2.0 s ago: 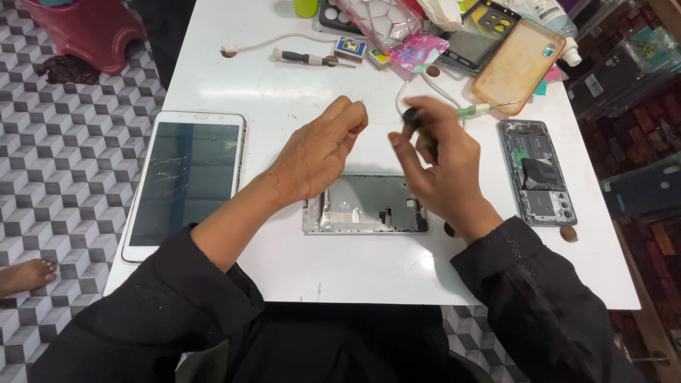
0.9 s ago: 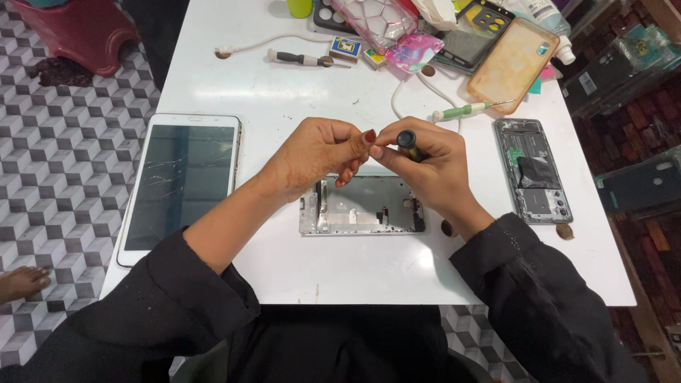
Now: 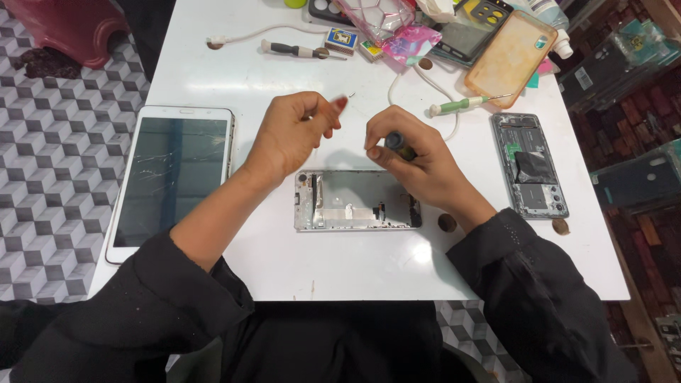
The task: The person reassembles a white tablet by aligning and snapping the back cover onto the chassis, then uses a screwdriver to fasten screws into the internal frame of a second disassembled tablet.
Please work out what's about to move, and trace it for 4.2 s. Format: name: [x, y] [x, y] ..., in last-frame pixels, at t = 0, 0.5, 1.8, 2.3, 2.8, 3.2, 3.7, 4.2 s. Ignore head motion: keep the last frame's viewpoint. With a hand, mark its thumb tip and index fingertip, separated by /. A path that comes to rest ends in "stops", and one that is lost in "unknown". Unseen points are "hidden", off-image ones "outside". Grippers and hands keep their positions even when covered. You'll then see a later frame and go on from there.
green and black precision screwdriver: [402, 148] [378, 166] [424, 107] [398, 124] [395, 126] [393, 129] [381, 132] [381, 136]
left hand: [351, 108]/[335, 129] [343, 174]/[336, 152] [348, 171]/[347, 160] [347, 172]/[349, 162] stops
right hand: [370, 155]/[368, 148] [371, 176]/[361, 165] [413, 103]/[415, 93] [380, 138]/[419, 78] [376, 143]/[412, 86] [373, 143]/[407, 86] [374, 142]/[398, 97] [371, 147]/[402, 108]

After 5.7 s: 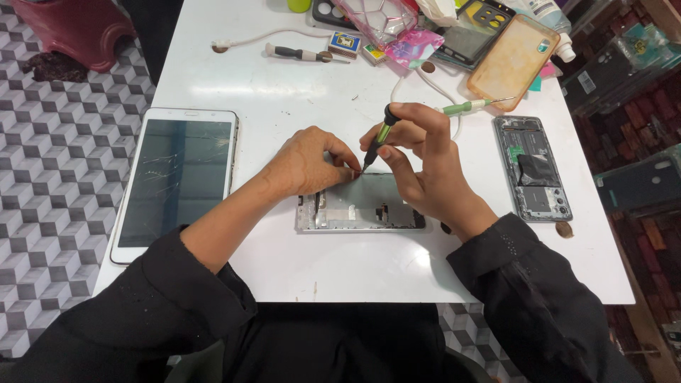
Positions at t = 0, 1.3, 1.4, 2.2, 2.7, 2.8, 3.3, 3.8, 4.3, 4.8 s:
green and black precision screwdriver: [379, 138] [384, 138] [385, 138] [385, 132] [383, 135] [384, 137] [387, 136] [388, 139] [388, 138] [399, 123]
left hand: [353, 178]/[355, 173] [353, 177]/[356, 171] [353, 178]/[356, 172] [353, 177]/[355, 171] [353, 177]/[355, 171] [354, 177]/[354, 171] [354, 177]/[356, 171] [353, 176]/[357, 172] [353, 170]/[357, 166] [262, 113]/[279, 105]
right hand: [380, 149]/[395, 110] [385, 149]/[404, 115] [382, 148]/[407, 114] [379, 146]/[406, 109] [383, 147]/[403, 111] [387, 144]/[402, 112] [382, 148]/[403, 112] [387, 148]/[405, 119] [380, 155]/[410, 119] [378, 133]/[429, 90]

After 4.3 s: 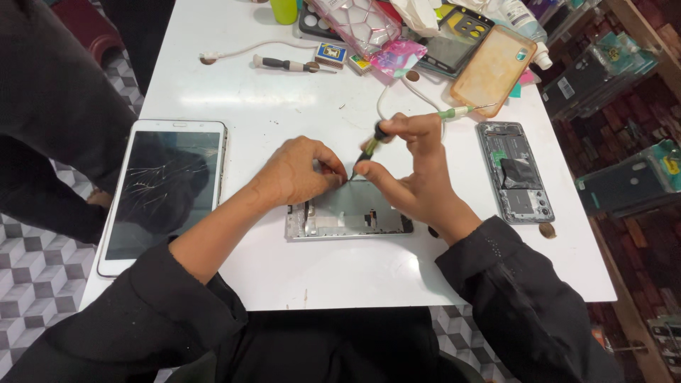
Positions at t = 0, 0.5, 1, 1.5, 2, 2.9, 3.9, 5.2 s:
green and black precision screwdriver: [370, 147] [380, 132] [377, 135] [378, 136] [386, 131] [351, 117] [368, 119] [333, 164]
left hand: [339, 178]/[342, 174] [249, 125]/[265, 117] [252, 134]/[266, 128] [250, 135]/[260, 136] [261, 130]/[265, 125] [328, 118]/[329, 108] [338, 132]/[346, 129] [308, 215]/[299, 178]
right hand: [363, 163]/[390, 128] [361, 142]/[406, 101] [359, 145]/[402, 103] [360, 146]/[401, 105] [374, 132]/[417, 100] [330, 111]/[331, 100] [351, 118]/[354, 111] [324, 176]/[319, 167]

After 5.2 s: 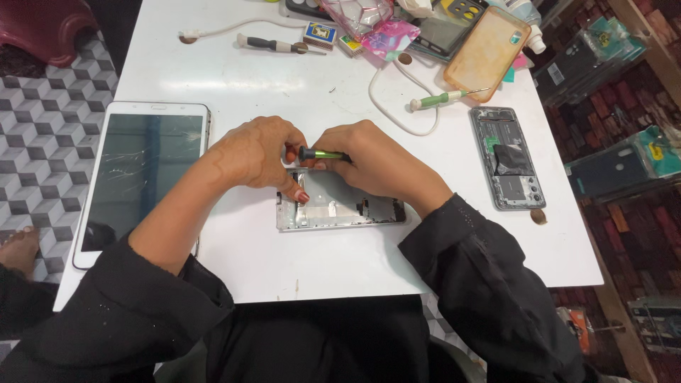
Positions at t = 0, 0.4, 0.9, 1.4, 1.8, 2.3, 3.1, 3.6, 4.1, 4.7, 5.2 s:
green and black precision screwdriver: [327, 155] [331, 157] [332, 167] [336, 169] [342, 176] [341, 175] [341, 182] [340, 178] [345, 180] [341, 178] [353, 173]
right hand: [317, 167]/[312, 158] [320, 172]/[317, 161] [334, 179]/[312, 167] [341, 177]/[313, 172] [351, 179]/[322, 180] [346, 185]/[315, 179] [339, 194]/[315, 186] [338, 189]/[318, 183] [346, 190]/[325, 184] [341, 191]/[310, 181] [352, 187]/[327, 177]

